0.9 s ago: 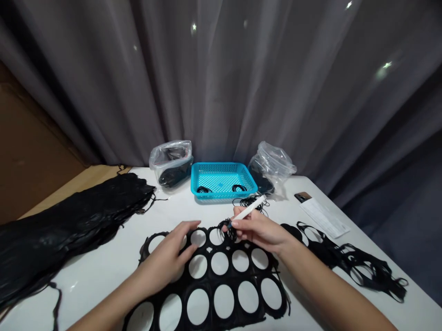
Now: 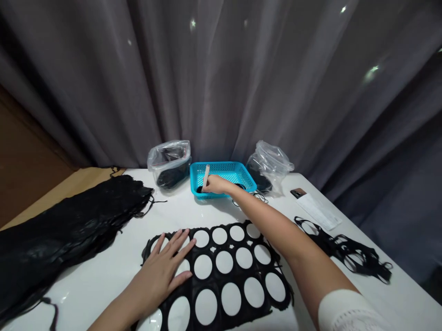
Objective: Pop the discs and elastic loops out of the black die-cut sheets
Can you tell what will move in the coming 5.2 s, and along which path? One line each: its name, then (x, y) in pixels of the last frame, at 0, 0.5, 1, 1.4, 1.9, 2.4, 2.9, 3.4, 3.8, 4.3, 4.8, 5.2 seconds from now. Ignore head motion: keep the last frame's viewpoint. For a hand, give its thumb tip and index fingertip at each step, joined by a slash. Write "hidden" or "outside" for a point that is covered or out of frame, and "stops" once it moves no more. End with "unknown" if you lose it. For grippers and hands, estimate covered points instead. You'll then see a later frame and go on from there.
white pen-shaped tool: (206, 177) (263, 187) (274, 221) (273, 222) (279, 201) (286, 248) (286, 251) (315, 219) (303, 282) (304, 285) (306, 303) (299, 254)
left hand: (190, 271)/(197, 241) (199, 262)/(208, 235) (250, 258)/(257, 238) (250, 257)/(257, 239) (250, 256)/(256, 238) (259, 289)/(269, 265) (257, 287)/(270, 262) (261, 293)/(272, 268) (264, 325)/(280, 297) (265, 324)/(281, 297) (261, 321)/(282, 301) outside/(270, 306)
right hand: (204, 192)/(205, 191) (243, 192)/(244, 194) (260, 229)/(264, 230) (260, 228)/(266, 230) (280, 204)/(276, 205) (270, 255)/(274, 260) (272, 257)/(273, 263) (295, 218)/(296, 222) (287, 289)/(287, 294) (287, 290)/(287, 294) (296, 279)/(286, 275) (280, 263)/(279, 266)

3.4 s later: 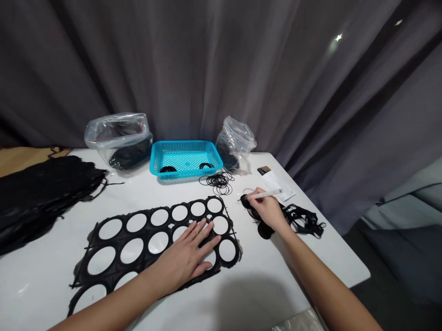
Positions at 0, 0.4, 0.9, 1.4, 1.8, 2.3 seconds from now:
white pen-shaped tool: (264, 194) (245, 249) (246, 251) (246, 265) (244, 226) (227, 261)
left hand: (210, 263)/(222, 241) (210, 288)/(225, 264) (210, 288)/(226, 264) (208, 286)/(226, 267) (195, 303)/(213, 273) (189, 305)/(206, 278)
right hand: (249, 195)/(249, 199) (231, 257)/(230, 261) (231, 257)/(230, 261) (241, 247)/(234, 245) (227, 235)/(227, 238) (211, 270)/(208, 274)

